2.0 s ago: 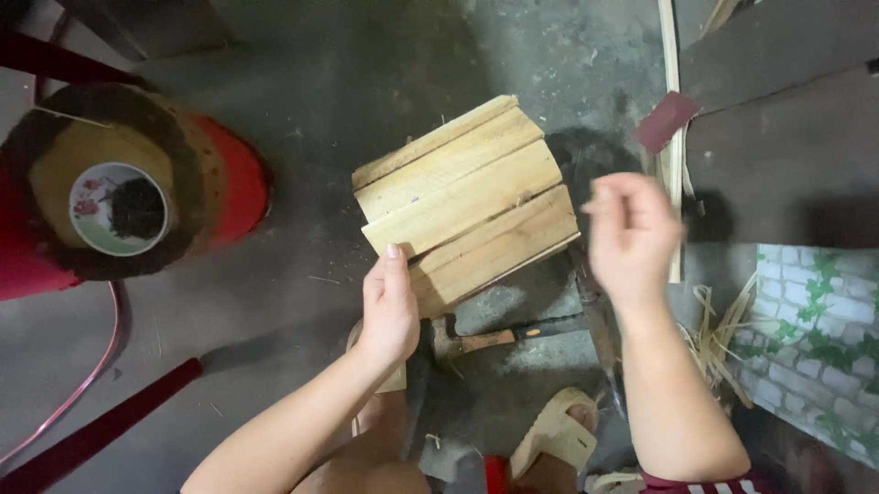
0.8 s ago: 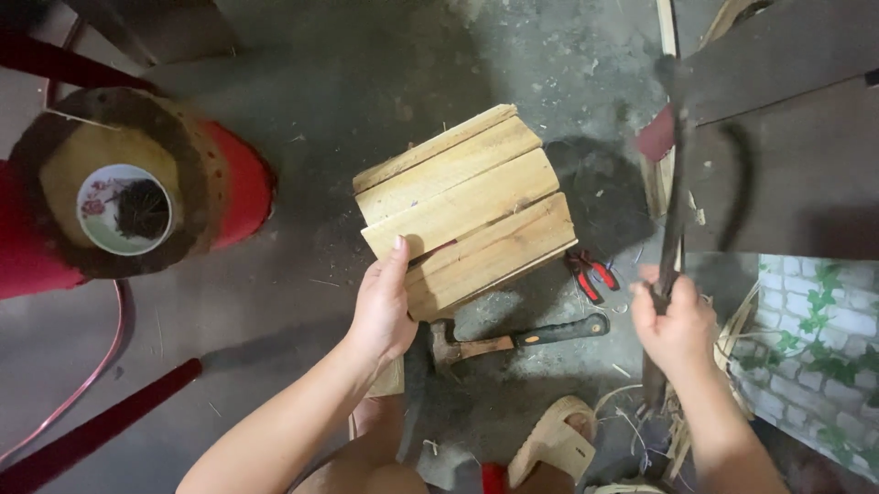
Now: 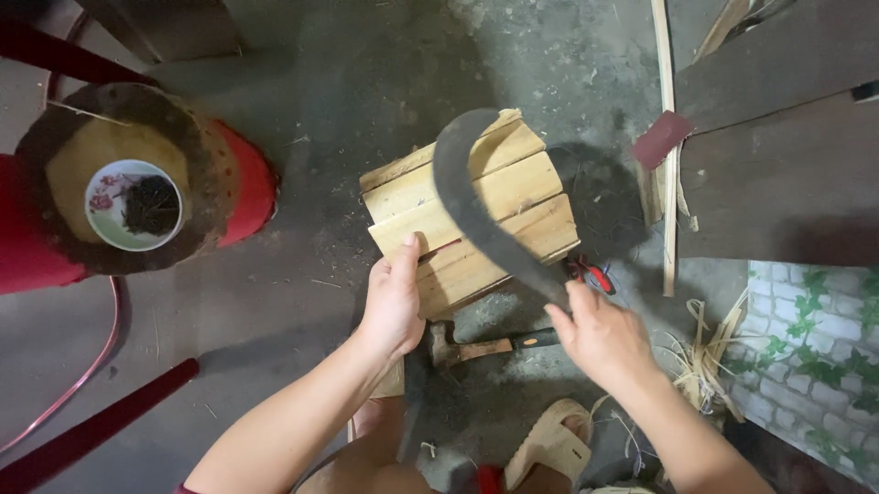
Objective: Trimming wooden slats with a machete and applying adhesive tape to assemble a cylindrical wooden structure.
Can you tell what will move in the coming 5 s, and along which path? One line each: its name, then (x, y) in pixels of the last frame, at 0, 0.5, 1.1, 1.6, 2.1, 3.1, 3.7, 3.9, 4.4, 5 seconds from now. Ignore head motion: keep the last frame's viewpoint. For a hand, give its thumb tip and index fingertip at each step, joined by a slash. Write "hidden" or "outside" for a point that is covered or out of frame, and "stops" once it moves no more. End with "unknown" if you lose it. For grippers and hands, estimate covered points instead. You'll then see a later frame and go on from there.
curved machete: (522, 266) (540, 251) (624, 259) (607, 257) (594, 291) (555, 309) stops
left hand: (412, 232)/(426, 245) (406, 244)/(417, 254) (406, 238)/(419, 249) (416, 227)/(436, 240) (414, 228)/(437, 240) (415, 250)/(433, 260) (425, 250)/(439, 260) stops
right hand: (543, 314)/(563, 289) (553, 303)/(576, 284) (606, 290)/(634, 278) (601, 281)/(617, 279) (590, 266)/(597, 271) (530, 208)/(530, 212) (537, 209)/(533, 209) (595, 189)/(593, 185) (533, 213)/(529, 210) (538, 209)/(538, 214)

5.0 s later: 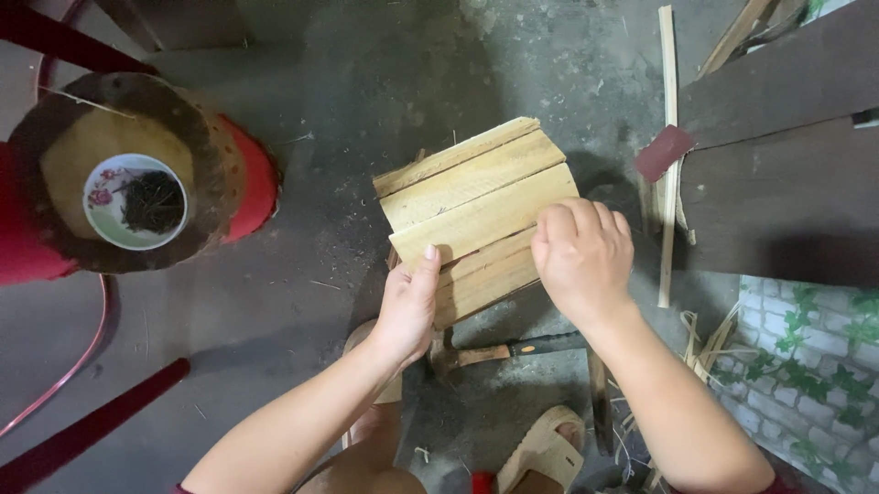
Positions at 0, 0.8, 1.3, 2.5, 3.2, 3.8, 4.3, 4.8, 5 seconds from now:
curved machete: (595, 346) (595, 346) (595, 346) (595, 346) (595, 346) (595, 346) (595, 346) (600, 289) (600, 289)
left hand: (426, 261)/(442, 271) (424, 254)/(439, 264) (423, 263)/(437, 273) (437, 249)/(415, 290) (420, 247)/(436, 257) (420, 244)/(438, 256) (409, 251)/(427, 261) (369, 227)/(417, 232) (392, 226)/(426, 236)
right hand: (549, 220)/(549, 225) (545, 221)/(544, 221) (540, 223)/(543, 224) (680, 191)/(673, 186) (494, 274)/(486, 266) (604, 234)/(600, 231) (680, 235)/(664, 232) (573, 309)/(594, 299) (580, 309)/(596, 302)

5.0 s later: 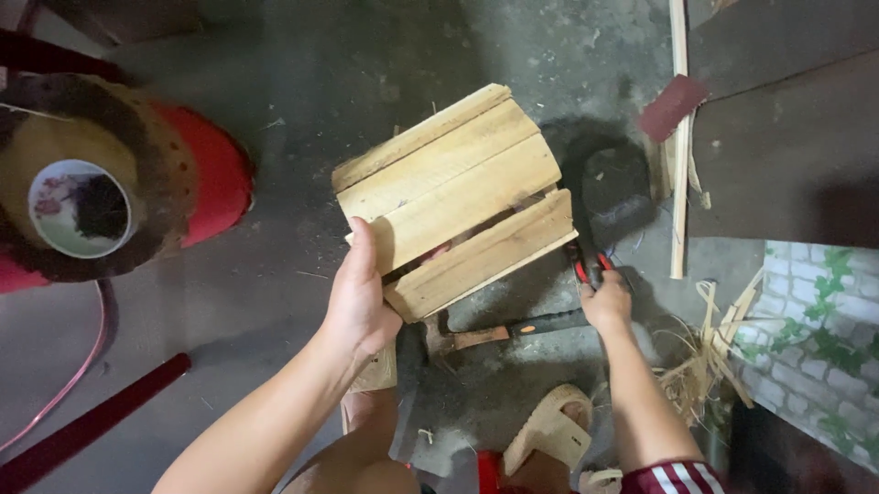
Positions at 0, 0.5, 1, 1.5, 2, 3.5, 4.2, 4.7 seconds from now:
wooden slat cylinder: (455, 202) (455, 206) (445, 216) (450, 213) (456, 211) (451, 207) stops
curved machete: (593, 269) (625, 281) (541, 275) (511, 264) (486, 241) (438, 232) stops
left hand: (348, 218)/(398, 224) (371, 214)/(406, 220) (414, 311)/(418, 224) (357, 245)/(397, 209) (376, 230)/(400, 213) (369, 238)/(402, 224) (374, 239)/(398, 221) (387, 245)/(405, 225)
right hand: (586, 286)/(603, 277) (610, 311)/(627, 294) (547, 324)/(562, 313) (523, 304)/(535, 289) (495, 289)/(515, 277) (445, 280)/(482, 260) (440, 282)/(478, 261) (436, 282)/(477, 257)

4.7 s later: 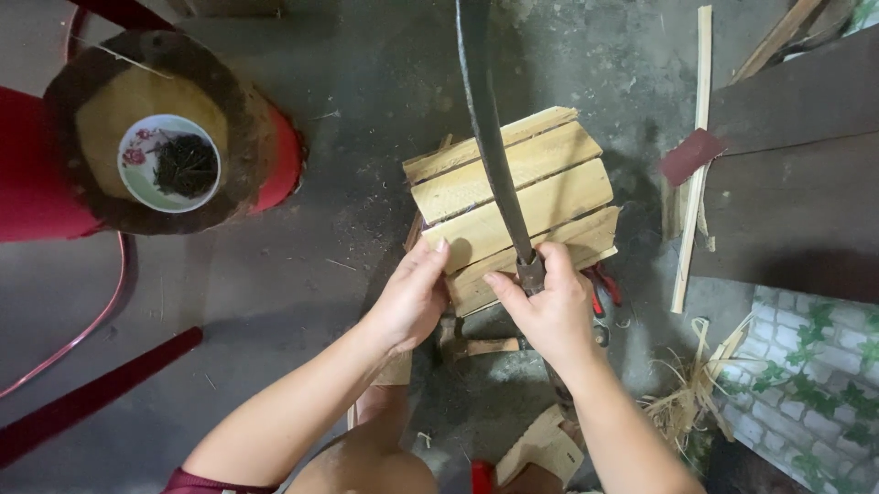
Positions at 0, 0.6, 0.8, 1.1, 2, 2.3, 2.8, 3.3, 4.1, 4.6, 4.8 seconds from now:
curved machete: (518, 231) (515, 233) (514, 234) (502, 297) (536, 281) (508, 301) (520, 287) (583, 266) (597, 289) (606, 322) (606, 322)
left hand: (447, 237)/(461, 222) (466, 250)/(462, 222) (462, 244)/(462, 224) (457, 246)/(465, 238) (455, 243)/(457, 246) (451, 244)/(455, 224) (449, 245)/(454, 238) (447, 244)/(446, 236) (454, 238)/(450, 227) stops
right hand: (487, 278)/(528, 259) (486, 278)/(525, 261) (496, 279)/(525, 266) (519, 349)/(542, 325) (554, 332)/(577, 318) (527, 354)/(552, 337) (544, 332)/(566, 320) (577, 308)/(606, 306) (587, 287)/(602, 284) (564, 222)/(558, 219) (566, 216)/(562, 221)

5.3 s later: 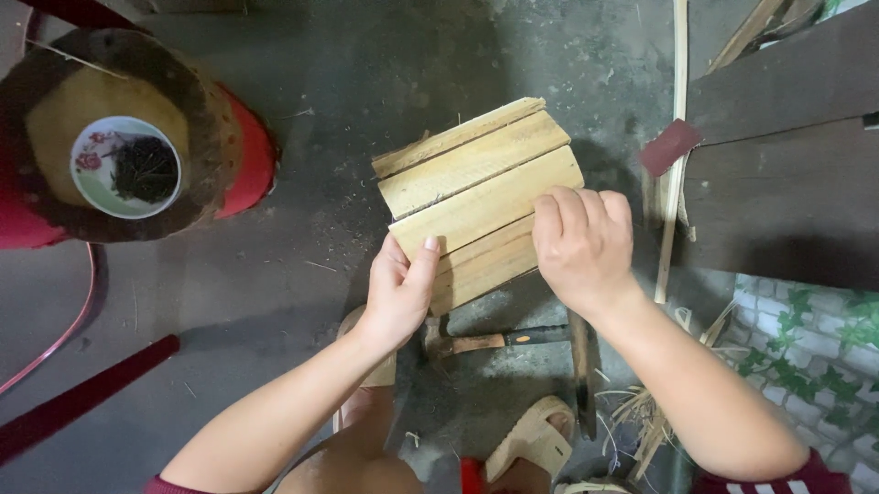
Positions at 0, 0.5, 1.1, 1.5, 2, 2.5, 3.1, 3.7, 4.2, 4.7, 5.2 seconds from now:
wooden slat cylinder: (482, 206) (481, 205) (478, 210) (482, 210) (482, 208) (491, 211) (493, 215) (500, 233) (498, 198) stops
left hand: (433, 232)/(429, 223) (432, 236)/(430, 227) (431, 238)/(427, 229) (435, 239)/(431, 228) (406, 247)/(416, 245) (389, 232)/(420, 229) (390, 228)/(440, 222) (424, 243)/(441, 229) (430, 239)/(444, 221) (357, 199)/(380, 200) (364, 203)/(352, 196)
right hand: (547, 202)/(546, 205) (545, 204)/(544, 201) (547, 209)/(543, 210) (552, 209)/(547, 212) (570, 192)/(587, 165) (562, 183)/(572, 166) (573, 186)/(573, 173) (589, 191)/(580, 186) (580, 212)/(584, 199) (589, 211)/(590, 196) (605, 193)/(623, 171)

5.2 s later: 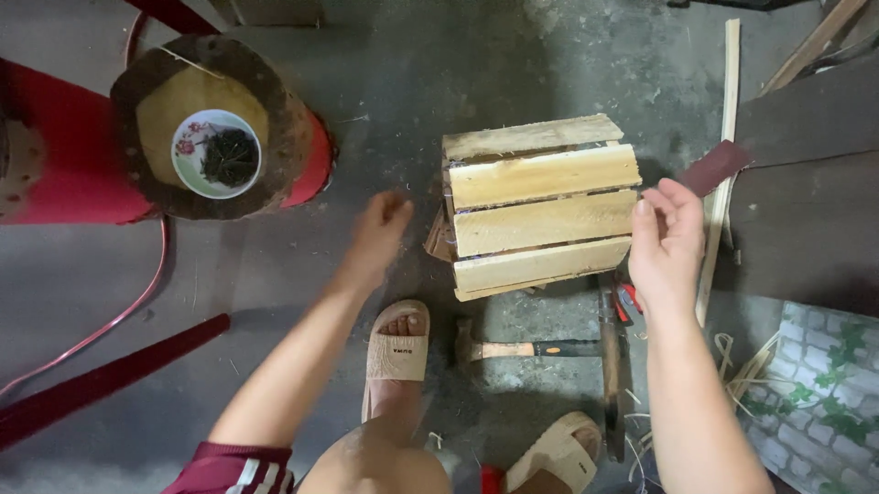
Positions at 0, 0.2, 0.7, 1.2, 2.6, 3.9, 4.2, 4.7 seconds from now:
wooden slat cylinder: (541, 206) (543, 207) (548, 220) (577, 235) (569, 245) stops
roll of clear tape: hidden hidden hidden hidden (336, 294) (597, 451) (576, 446) (563, 459)
left hand: (410, 203)/(399, 197) (450, 203)/(425, 175) (459, 176)/(460, 167) (549, 139)/(527, 129) (337, 323)/(338, 313) outside outside/(586, 488) outside
right hand: (647, 206)/(667, 186) (626, 217)/(674, 188) (509, 300)/(499, 254) (554, 347)/(687, 282) (619, 317)/(721, 283) outside outside outside

